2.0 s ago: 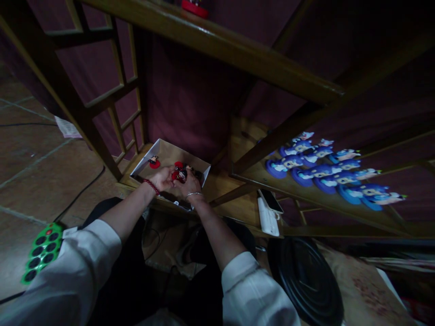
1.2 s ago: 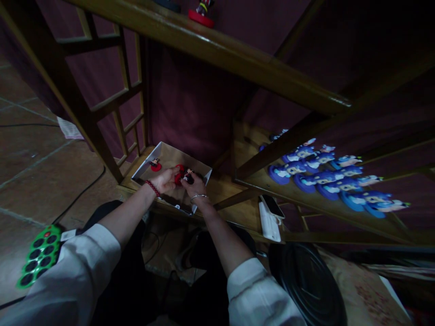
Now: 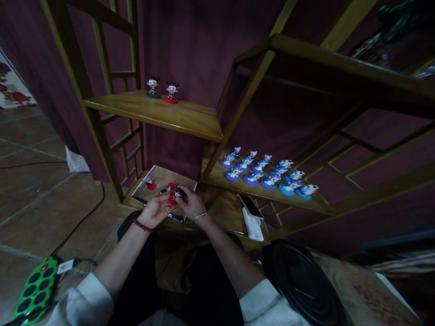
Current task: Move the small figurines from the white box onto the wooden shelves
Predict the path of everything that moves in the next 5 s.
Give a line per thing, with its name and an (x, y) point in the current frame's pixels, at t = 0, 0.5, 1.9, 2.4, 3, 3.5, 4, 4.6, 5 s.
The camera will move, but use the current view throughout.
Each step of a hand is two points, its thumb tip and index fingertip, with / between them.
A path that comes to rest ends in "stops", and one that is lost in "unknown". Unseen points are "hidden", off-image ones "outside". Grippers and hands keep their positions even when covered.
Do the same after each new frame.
black-haired figurine on red base: (176, 197) (183, 198) (187, 184) (185, 181) (180, 176) (180, 174) (179, 168) (175, 124) (178, 98)
left hand: (171, 196)/(175, 191) (176, 200)/(181, 194) (183, 193)/(187, 183) (180, 187)/(186, 179) (178, 182)/(180, 175) (175, 185)/(178, 178) (175, 181)/(179, 172) (171, 136)/(176, 123) (176, 109)/(179, 98)
right hand: (177, 198)/(175, 187) (182, 201)/(178, 188) (187, 191)/(185, 166) (186, 186)/(181, 178) (181, 181)/(176, 174) (179, 176)/(174, 164) (179, 169)/(176, 152) (174, 142)/(178, 103) (173, 115)/(184, 75)

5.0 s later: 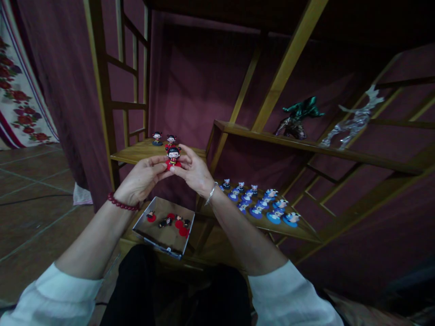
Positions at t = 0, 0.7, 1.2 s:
left hand: (172, 166)/(174, 159) (170, 163)/(175, 157) (170, 165)/(171, 142)

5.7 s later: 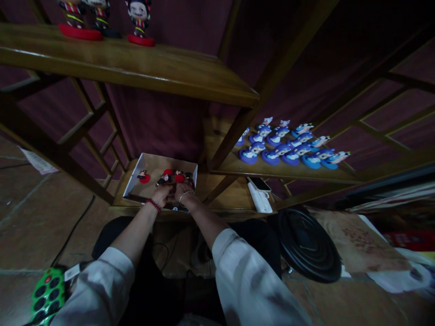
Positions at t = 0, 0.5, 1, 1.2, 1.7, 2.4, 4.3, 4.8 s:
black-haired figurine on red base: (179, 176) (179, 176) (179, 176) (179, 176) (179, 176) (177, 173) (178, 186) (175, 187)
left hand: (176, 188)/(174, 187) (175, 188)/(174, 187) (169, 187)/(171, 184) (168, 188)/(170, 184) (168, 193)/(172, 189) (170, 191)/(173, 189) stops

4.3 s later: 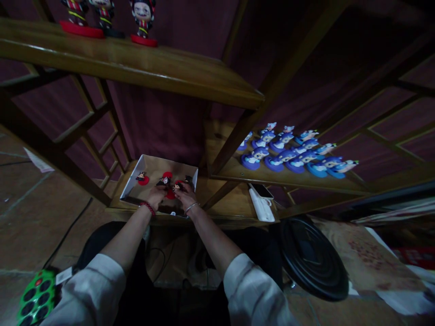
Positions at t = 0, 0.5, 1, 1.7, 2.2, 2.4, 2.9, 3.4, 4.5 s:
left hand: (169, 194)/(171, 189) (167, 192)/(167, 188) (167, 190)/(165, 186) (166, 185)/(166, 184) (166, 182)/(167, 183) stops

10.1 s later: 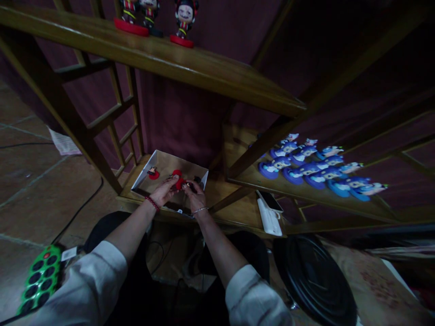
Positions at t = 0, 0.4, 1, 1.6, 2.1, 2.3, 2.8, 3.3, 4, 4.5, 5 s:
left hand: (179, 177)/(179, 180) (180, 177)/(179, 180) (182, 182)/(179, 185) (181, 190)/(183, 189) (182, 183)/(180, 183) (181, 182)/(180, 181) (180, 181)/(179, 182) (180, 182)/(179, 184) (180, 182)/(177, 185) (179, 186)/(178, 187) (178, 190)/(180, 189)

